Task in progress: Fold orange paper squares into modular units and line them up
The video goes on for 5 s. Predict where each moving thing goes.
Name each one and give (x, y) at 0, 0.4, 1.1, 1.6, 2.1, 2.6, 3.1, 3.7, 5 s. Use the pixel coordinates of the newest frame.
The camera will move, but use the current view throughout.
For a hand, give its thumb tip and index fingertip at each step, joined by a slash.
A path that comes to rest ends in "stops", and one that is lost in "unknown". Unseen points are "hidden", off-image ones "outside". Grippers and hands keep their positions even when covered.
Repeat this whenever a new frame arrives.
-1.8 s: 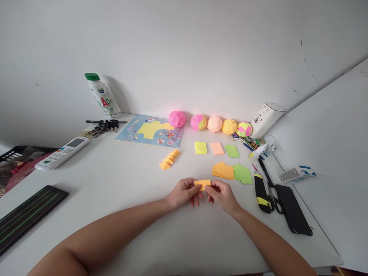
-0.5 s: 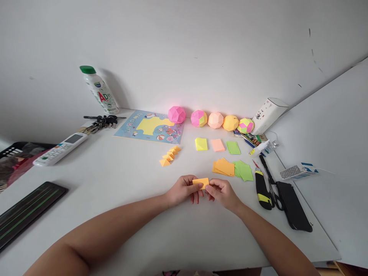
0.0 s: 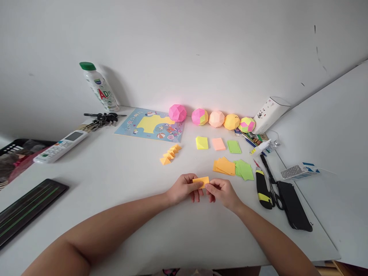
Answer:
left hand: (204, 182)/(200, 188) (204, 183)/(200, 188) (206, 186)/(203, 190) (206, 185)/(201, 190) (206, 186)/(203, 190) (205, 184)/(206, 190) (206, 186)/(204, 192) (205, 186)/(204, 190) (205, 191)/(202, 192)

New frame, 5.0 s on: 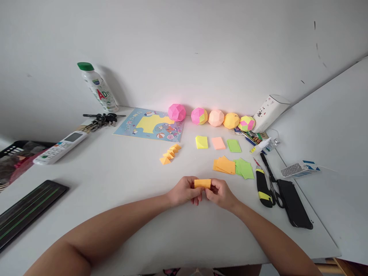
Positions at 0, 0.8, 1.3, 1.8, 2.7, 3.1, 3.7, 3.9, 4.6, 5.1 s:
orange paper square: (202, 183) (202, 182) (211, 178) (204, 180) (207, 188) (206, 186) stops
left hand: (205, 190)/(202, 191) (207, 189)/(202, 189) (204, 182)/(199, 184) (205, 183)/(199, 187) (205, 181)/(205, 185) (207, 185)/(201, 185) (202, 179)/(198, 183) (202, 179)/(199, 178) (206, 187)/(205, 183) (207, 187)/(205, 183)
right hand: (206, 190)/(205, 192) (207, 189)/(203, 189) (214, 184)/(215, 186) (217, 181)/(217, 182) (207, 188)/(208, 189) (207, 188)/(209, 189) (209, 185)/(211, 186) (209, 185)/(209, 189) (209, 185)/(209, 180) (209, 184)/(209, 184)

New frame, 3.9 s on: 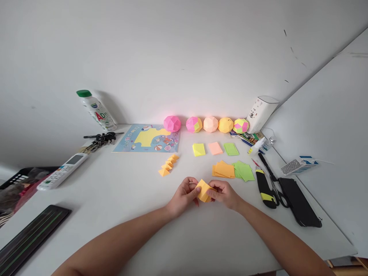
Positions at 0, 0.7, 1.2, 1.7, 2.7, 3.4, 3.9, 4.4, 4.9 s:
left hand: (200, 186)/(197, 185) (204, 194)/(204, 190) (205, 194)/(204, 190) (203, 193)/(205, 189) (201, 190)/(203, 188) (199, 187)/(197, 187) (200, 187)/(199, 190) (199, 187)/(199, 189) (201, 190)/(204, 185)
right hand: (207, 191)/(209, 195) (208, 192)/(208, 187) (208, 190)/(208, 190) (207, 191)/(207, 191) (207, 190)/(206, 190) (211, 184)/(211, 186) (210, 186)/(210, 188) (210, 186)/(211, 188) (207, 190)/(206, 187)

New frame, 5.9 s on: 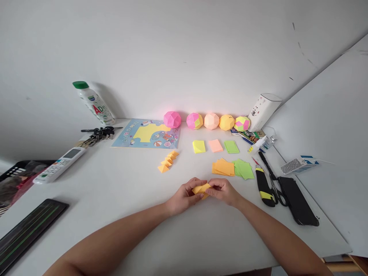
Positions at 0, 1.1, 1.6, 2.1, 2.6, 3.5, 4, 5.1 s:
orange paper square: (202, 189) (204, 192) (205, 193) (205, 192) (205, 192) (207, 195) stops
left hand: (204, 194)/(209, 183) (204, 193)/(205, 198) (204, 193)/(205, 200) (204, 192)/(203, 202) (204, 190)/(204, 187) (203, 188)/(199, 191) stops
right hand: (206, 190)/(208, 194) (207, 187)/(206, 187) (207, 186)/(207, 189) (208, 185)/(203, 186) (208, 185)/(206, 186) (207, 189)/(204, 188) (207, 188)/(205, 189) (207, 189)/(205, 191)

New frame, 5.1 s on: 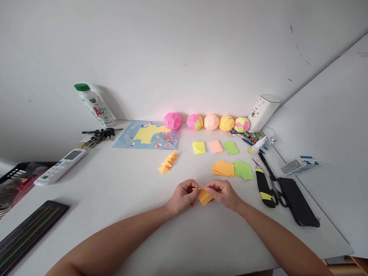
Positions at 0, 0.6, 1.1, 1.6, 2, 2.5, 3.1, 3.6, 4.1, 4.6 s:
orange paper square: (205, 196) (204, 194) (203, 197) (204, 196) (204, 195) (203, 192) (210, 188) (207, 192) (205, 196) (204, 196)
right hand: (207, 189)/(205, 192) (208, 187)/(208, 189) (208, 191)/(209, 195) (207, 192)/(207, 192) (209, 193)/(210, 195) (208, 189)/(207, 189) (214, 185)/(215, 189) (210, 181)/(208, 187) (208, 188)/(208, 190) (206, 192)/(207, 192)

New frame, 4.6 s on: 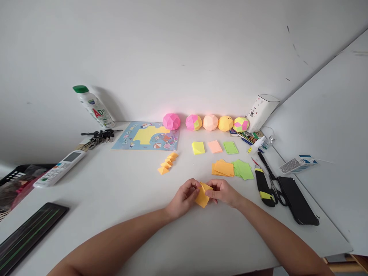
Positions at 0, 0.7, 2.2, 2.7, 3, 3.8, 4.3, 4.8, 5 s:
left hand: (199, 189)/(200, 188) (202, 193)/(205, 184) (203, 198)/(208, 199) (203, 198)/(207, 199) (203, 198)/(207, 199) (203, 196)/(205, 196) (203, 191)/(204, 194) stops

